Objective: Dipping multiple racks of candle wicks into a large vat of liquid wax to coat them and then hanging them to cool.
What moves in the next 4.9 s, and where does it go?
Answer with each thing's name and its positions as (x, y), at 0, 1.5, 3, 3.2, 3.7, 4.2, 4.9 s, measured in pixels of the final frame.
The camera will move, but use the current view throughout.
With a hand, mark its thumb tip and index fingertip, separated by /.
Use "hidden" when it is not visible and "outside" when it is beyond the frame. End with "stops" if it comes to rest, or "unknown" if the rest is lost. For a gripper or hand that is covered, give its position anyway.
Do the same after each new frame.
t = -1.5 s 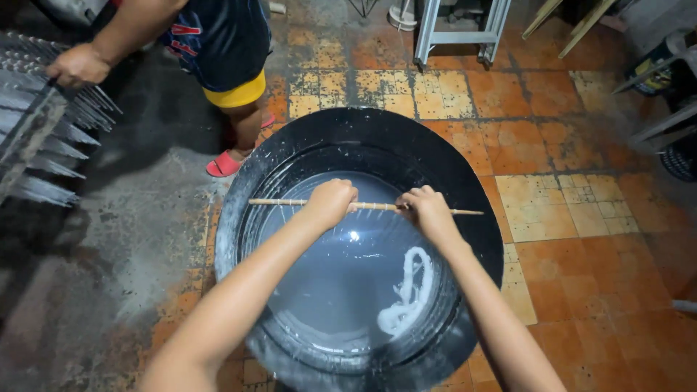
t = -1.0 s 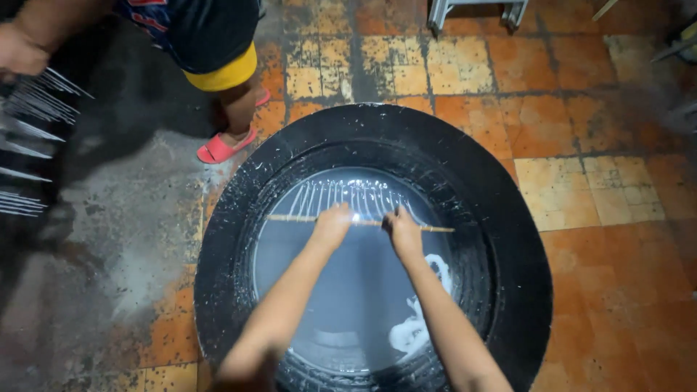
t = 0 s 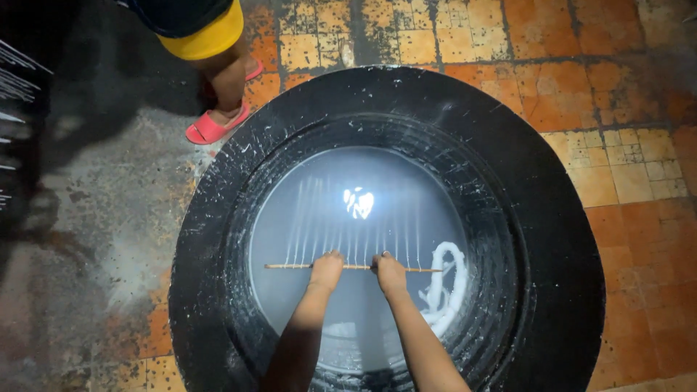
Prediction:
light wooden rod with candle wicks: (355, 267) hidden outside (451, 357) (372, 192) (358, 249) (372, 225)

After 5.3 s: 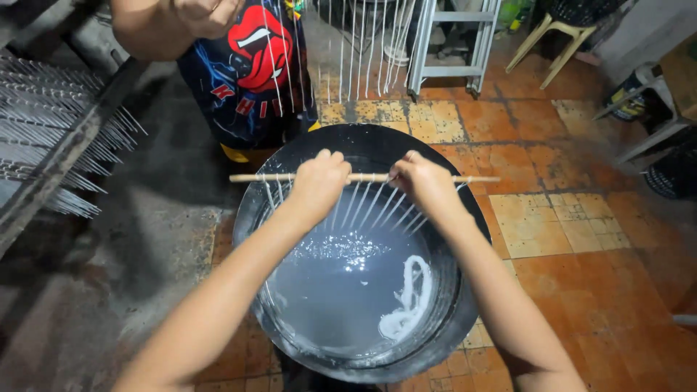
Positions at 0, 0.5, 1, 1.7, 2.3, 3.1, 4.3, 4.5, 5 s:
light wooden rod with candle wicks: (365, 179) (404, 167) (415, 173) (402, 213) (387, 239) (357, 203) (355, 216) (360, 209) (398, 198)
left hand: (346, 174)/(340, 178) (382, 168)/(370, 163) (394, 174)/(382, 168) (381, 214)/(376, 192) (347, 245)/(345, 233) (343, 202)/(337, 205) (333, 217)/(328, 218) (338, 210)/(330, 208) (368, 196)/(362, 187)
right hand: (392, 183)/(395, 180) (477, 194)/(477, 163) (507, 196)/(505, 175) (468, 223)/(460, 211) (440, 249)/(433, 238) (381, 206)/(384, 204) (381, 217)/(385, 218) (398, 214)/(398, 210) (450, 213)/(446, 184)

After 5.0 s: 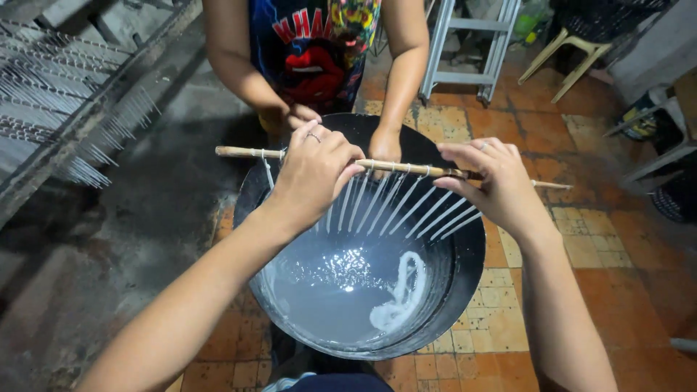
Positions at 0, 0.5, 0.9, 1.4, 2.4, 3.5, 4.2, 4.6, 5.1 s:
light wooden rod with candle wicks: (392, 168) (414, 176) (415, 183) (414, 200) (375, 276) (357, 216) (351, 226) (366, 193) (403, 166)
left hand: (364, 164)/(359, 155) (380, 172)/(377, 162) (383, 182)/(378, 170) (384, 202)/(378, 189) (351, 277)/(347, 279) (338, 212)/(336, 214) (333, 226)/(332, 227) (347, 192)/(341, 194) (370, 171)/(364, 160)
right hand: (440, 184)/(439, 156) (445, 189)/(439, 170) (451, 202)/(445, 177) (449, 216)/(441, 199) (399, 289)/(399, 270) (375, 217)/(376, 216) (369, 229)/(369, 228) (395, 198)/(394, 197) (447, 180)/(445, 169)

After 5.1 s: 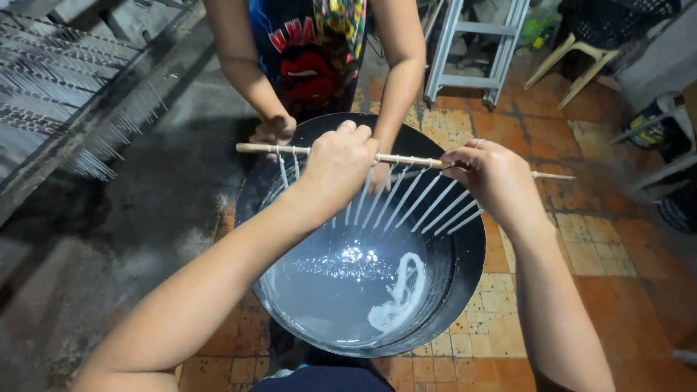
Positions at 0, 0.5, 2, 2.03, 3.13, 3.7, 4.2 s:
light wooden rod with candle wicks: (403, 161) (397, 167) outside outside outside outside outside
left hand: (371, 166)/(364, 154) (355, 169)/(355, 173) outside outside outside outside outside
right hand: (448, 176)/(446, 165) (414, 262)/(409, 240) (6, 263)/(9, 258) (3, 256)/(4, 251) outside outside outside

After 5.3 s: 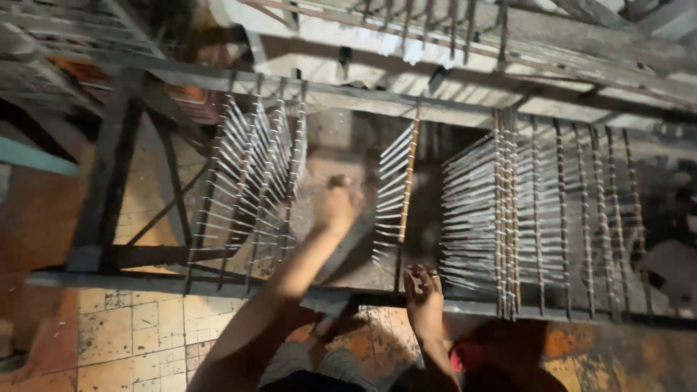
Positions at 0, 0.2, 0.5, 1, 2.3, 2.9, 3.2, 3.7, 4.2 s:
grey wooden rod with candle wicks: (292, 187) (293, 189) (288, 196) (267, 215) hidden hidden hidden hidden hidden
left hand: (357, 194)/(346, 198) (287, 191)/(288, 198) (286, 202)/(287, 208) (283, 215)/(279, 221) unknown
right hand: (408, 278)/(408, 270) (386, 265)/(384, 255) (352, 263)/(349, 253) (339, 298)/(334, 287) unknown

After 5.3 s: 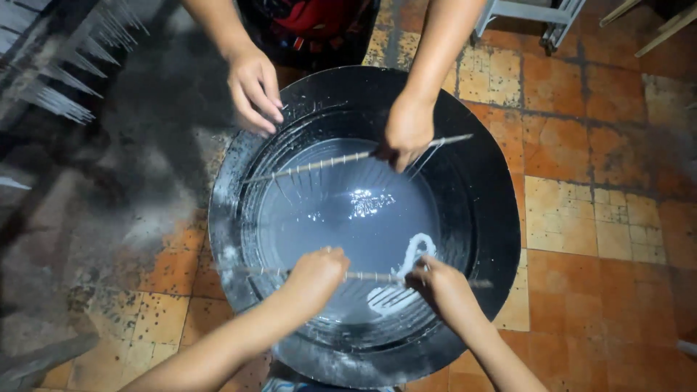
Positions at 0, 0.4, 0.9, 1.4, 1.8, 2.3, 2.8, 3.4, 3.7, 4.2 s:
grey wooden rod with candle wicks: (365, 277) (352, 201) (345, 220) (345, 227) (350, 230) (372, 213) (431, 227) (420, 256) (422, 255) (381, 283)
left hand: (333, 279)/(335, 278) (343, 202)/(340, 203) (334, 217)/(333, 219) (332, 225)/(332, 226) (333, 225)/(332, 227) (356, 214)/(353, 210) (391, 226)/(385, 220) (387, 259)/(377, 255) (391, 259)/(382, 253) (362, 285)/(360, 280)
right hand: (409, 283)/(407, 282) (389, 207)/(392, 206) (371, 226)/(373, 224) (369, 231)/(371, 230) (376, 235)/(379, 234) (432, 237)/(434, 225) (549, 269)/(547, 256) (567, 309)/(560, 284) (556, 312)/(553, 286) (472, 311)/(470, 305)

